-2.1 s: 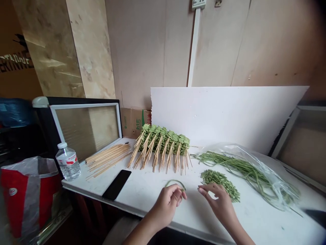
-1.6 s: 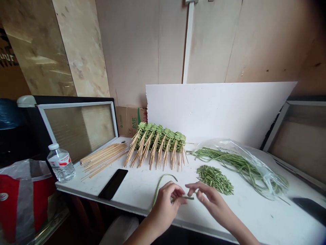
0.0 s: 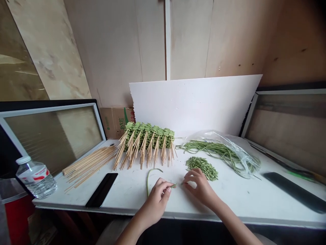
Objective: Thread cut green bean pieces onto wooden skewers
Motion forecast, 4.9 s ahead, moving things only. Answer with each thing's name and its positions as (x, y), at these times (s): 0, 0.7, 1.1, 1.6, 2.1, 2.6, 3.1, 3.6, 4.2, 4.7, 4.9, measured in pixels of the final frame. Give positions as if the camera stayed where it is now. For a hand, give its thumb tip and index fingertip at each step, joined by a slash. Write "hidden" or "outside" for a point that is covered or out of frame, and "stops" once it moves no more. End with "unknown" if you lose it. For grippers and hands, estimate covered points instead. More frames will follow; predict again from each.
long green bean: (147, 184) (149, 181) (149, 180) (151, 181) (148, 181) (148, 182) (146, 183) (144, 183) (141, 185) (141, 187) (141, 188)
left hand: (171, 188)/(177, 186) (178, 193)/(177, 192) (177, 192)/(178, 193) (182, 199)/(179, 211) (174, 186)/(177, 187) (179, 194)/(175, 190) (173, 191)/(175, 192) (170, 196)/(178, 204) (170, 187)/(176, 184) (173, 191)/(174, 183) (172, 190)/(174, 189)
right hand: (183, 182)/(183, 184) (179, 189)/(178, 190) (179, 190)/(179, 191) (179, 200)/(180, 202) (183, 179)/(184, 180) (181, 183)/(178, 185) (176, 193)/(176, 192) (176, 191)/(177, 198) (183, 179)/(184, 182) (176, 189)/(175, 190) (177, 186)/(176, 187)

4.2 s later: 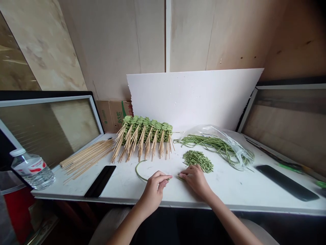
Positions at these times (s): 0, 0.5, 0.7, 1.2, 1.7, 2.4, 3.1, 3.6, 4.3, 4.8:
long green bean: (139, 176) (139, 178) (139, 179) (138, 189) (137, 187) (141, 186) (140, 185) (138, 186) (140, 183) (142, 193)
left hand: (167, 178)/(173, 175) (170, 182)/(171, 175) (169, 181)/(171, 180) (165, 187)/(172, 195) (168, 181)/(171, 187) (168, 182)/(171, 176) (169, 184)/(174, 191) (167, 178)/(173, 178) (168, 180)/(171, 176) (169, 183)/(174, 188)
right hand: (180, 171)/(181, 174) (172, 180)/(171, 181) (174, 177)/(173, 178) (172, 184)/(174, 189) (180, 171)/(180, 172) (175, 179)/(173, 177) (173, 181)/(173, 186) (180, 169)/(179, 171) (173, 177)/(172, 179) (175, 180)/(173, 185)

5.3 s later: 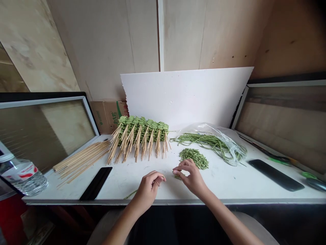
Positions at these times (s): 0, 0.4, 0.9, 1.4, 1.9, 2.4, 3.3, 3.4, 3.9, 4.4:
long green bean: (133, 193) (162, 176) (161, 178) (169, 190) (158, 174) (158, 177) (160, 184) (167, 187) (158, 178) (162, 177)
left hand: (162, 176)/(166, 183) (161, 177)/(168, 173) (165, 180)/(167, 178) (165, 187)/(169, 196) (161, 174)/(164, 175) (163, 177)/(165, 174) (166, 183)/(170, 185) (164, 184)/(170, 191) (158, 175)/(162, 180) (161, 178)/(167, 175)
right hand: (173, 172)/(173, 173) (177, 169)/(177, 172) (170, 176)/(169, 175) (169, 188)/(171, 191) (177, 168)/(176, 168) (177, 167)/(176, 171) (170, 180)/(169, 184) (170, 181)/(170, 188) (181, 165)/(180, 167) (180, 167)/(178, 171)

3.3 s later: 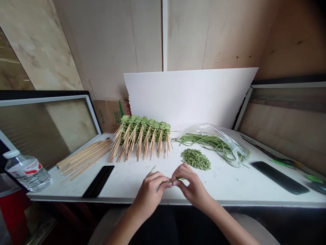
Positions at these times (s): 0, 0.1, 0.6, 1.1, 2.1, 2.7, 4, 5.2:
long green bean: (163, 184) (170, 186) (160, 177) (165, 176) (168, 189) (163, 175) (170, 190) (168, 181)
left hand: (169, 182)/(172, 184) (166, 184)/(172, 190) (161, 174)/(164, 179) (163, 177)/(170, 174) (170, 185)/(173, 191) (164, 175)/(169, 174) (168, 186)/(173, 194) (170, 183)/(170, 181)
right hand: (173, 180)/(172, 183) (173, 181)/(173, 188) (183, 165)/(182, 167) (183, 167)/(180, 171) (173, 180)/(173, 184) (183, 166)/(182, 169) (176, 184)/(175, 187) (172, 180)/(171, 179)

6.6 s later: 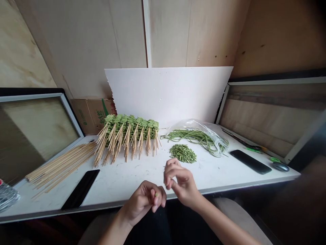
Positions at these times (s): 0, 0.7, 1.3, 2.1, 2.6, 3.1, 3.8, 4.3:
long green bean: hidden (152, 177) (155, 173) (160, 182) hidden hidden hidden hidden
left hand: (160, 189)/(156, 205) (149, 169)/(152, 174) (153, 172)/(155, 171) (161, 181)/(160, 187) (153, 170)/(157, 176) (151, 168)/(153, 171) (153, 172)/(154, 172) (156, 172)/(158, 174)
right hand: (165, 179)/(166, 187) (167, 164)/(166, 166) (160, 176)/(158, 172) (159, 180)/(160, 181) (183, 149)/(183, 149) (179, 148)/(178, 149) (169, 162)/(169, 163) (156, 175)/(154, 173)

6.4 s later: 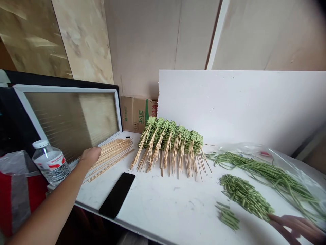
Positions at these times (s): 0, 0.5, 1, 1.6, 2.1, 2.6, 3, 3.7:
wooden skewer: hidden (110, 145) (125, 136) (229, 202) (243, 222) (245, 224) (248, 228) (245, 225)
left hand: (100, 154)/(98, 155) (105, 152)/(102, 151) (118, 148)/(118, 146) (211, 216)/(210, 213) (214, 231)/(212, 226) (216, 233)/(214, 229) (219, 236)/(217, 233) (221, 235)/(217, 230)

